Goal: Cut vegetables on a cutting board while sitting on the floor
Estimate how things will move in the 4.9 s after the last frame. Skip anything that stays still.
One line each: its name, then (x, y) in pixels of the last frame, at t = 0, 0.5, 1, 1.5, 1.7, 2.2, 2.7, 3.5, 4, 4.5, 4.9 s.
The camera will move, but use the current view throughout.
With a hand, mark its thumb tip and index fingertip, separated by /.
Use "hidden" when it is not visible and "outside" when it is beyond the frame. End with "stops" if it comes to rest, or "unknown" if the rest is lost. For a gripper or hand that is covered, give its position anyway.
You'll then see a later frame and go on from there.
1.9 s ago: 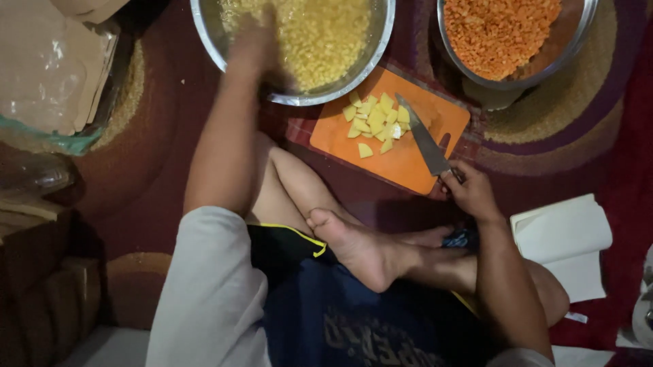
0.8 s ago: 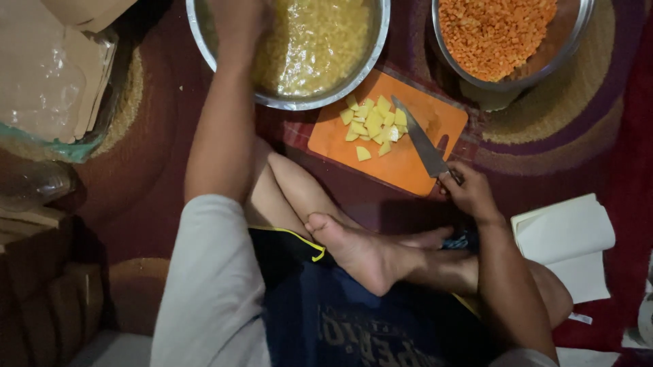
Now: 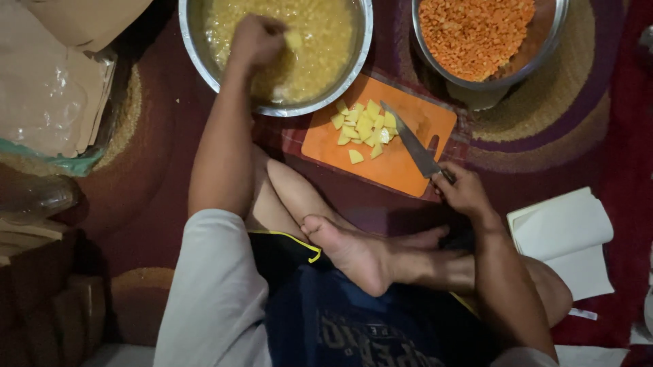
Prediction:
yellow potato slice: (293, 41) (301, 63) (302, 70) (302, 77) stops
left hand: (281, 40)/(291, 32) (299, 60)/(298, 57) (292, 82)/(306, 62) (373, 129)/(358, 127) (378, 108)/(370, 124) (335, 132)/(330, 135) (324, 136)/(324, 133) (341, 110)/(349, 88) (394, 155)/(381, 102) (384, 137)/(386, 119) (386, 126)/(385, 107)
right hand: (435, 176)/(432, 171) (435, 176)/(433, 170) (435, 176)/(431, 172) (429, 180)/(426, 172) (431, 179)/(428, 171) (432, 179)/(428, 171) (432, 179)/(428, 171) (432, 178)/(428, 172) (428, 178)/(425, 169) (420, 177)/(415, 171) (426, 179)/(421, 173)

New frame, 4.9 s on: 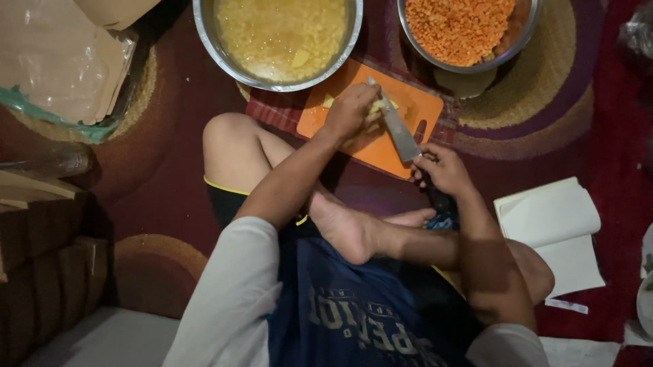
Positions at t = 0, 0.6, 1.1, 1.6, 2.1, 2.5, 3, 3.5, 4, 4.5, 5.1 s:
kitchen knife with black handle: (403, 140) (410, 138) (410, 140) (409, 137) (391, 139) (386, 145) (353, 132) (408, 151) (413, 136) (413, 132) (409, 138)
bunch of yellow potato chunks: (373, 105) (300, 53) (303, 61) stops
bunch of yellow potato chunks: (355, 124) (355, 124) (362, 118) (377, 111) (376, 104) (373, 110) (320, 66) (296, 35) (298, 44) stops
left hand: (378, 108)/(377, 89) (302, 55)/(310, 45) (354, 165)/(351, 94) (394, 130)/(373, 86) (389, 108)/(385, 93) (385, 110)/(384, 95) (329, 51)/(317, 37) (293, 16)/(304, 18) (367, 135)/(366, 126) (380, 127)/(380, 126) (379, 128)/(379, 127)
right hand: (415, 160)/(411, 154) (424, 157)/(419, 154) (421, 158)/(419, 155) (416, 157)/(413, 151) (395, 160)/(390, 153) (387, 166)/(385, 159) (350, 147)/(351, 133) (419, 179)/(415, 164) (423, 160)/(424, 152) (416, 158)/(417, 150) (414, 163)/(416, 145)

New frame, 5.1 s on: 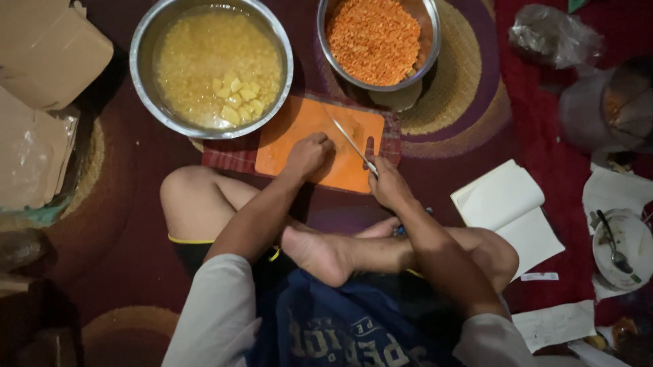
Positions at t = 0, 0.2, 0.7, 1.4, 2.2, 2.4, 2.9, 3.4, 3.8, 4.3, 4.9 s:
kitchen knife with black handle: (359, 153) (355, 149) (354, 148) (348, 155) (357, 148) (362, 144) (344, 155) (339, 156) (343, 163) (293, 132) (383, 172)
small potato sliver: hidden hidden hidden hidden (337, 143) hidden hidden hidden hidden (254, 130) (205, 112)
left hand: (330, 149)/(331, 148) (334, 153)/(330, 150) (333, 148)/(328, 147) (331, 152)/(329, 148) (335, 150)/(333, 145) (341, 151)/(348, 139) (330, 153)/(339, 143) (330, 157)/(334, 149) (328, 151)/(332, 149) (269, 108)/(268, 106) (203, 101)/(208, 96)
right hand: (369, 175)/(367, 158) (370, 175)/(366, 156) (368, 171)/(365, 157) (362, 175)/(359, 157) (368, 169)/(367, 150) (374, 166)/(371, 152) (358, 173)/(351, 159) (350, 176)/(344, 164) (353, 180)/(345, 166) (312, 157)/(301, 138) (391, 192)/(386, 170)

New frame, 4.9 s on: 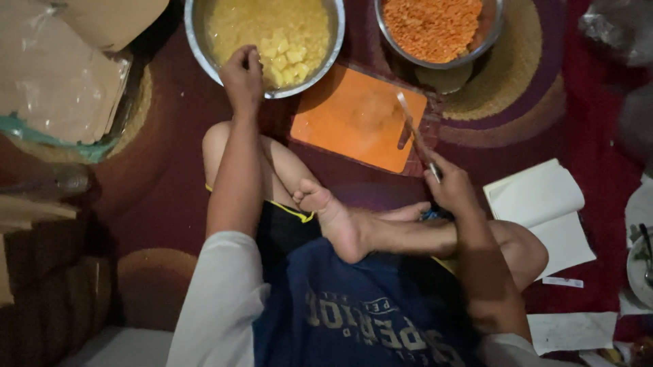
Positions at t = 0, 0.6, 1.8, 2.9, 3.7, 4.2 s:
kitchen knife with black handle: (422, 148) (402, 133) (409, 131) (409, 131) (409, 131) (416, 139)
left hand: (252, 52)/(256, 47) (285, 51)/(285, 46) (368, 38)/outside (244, 92)/(243, 76) (190, 107)/(185, 101) (203, 128)/(200, 112)
right hand: (429, 168)/(426, 146) (413, 161)/(411, 141) (324, 165)/(325, 146) (490, 170)/(483, 163) (489, 161)/(483, 153) (443, 159)/(437, 150)

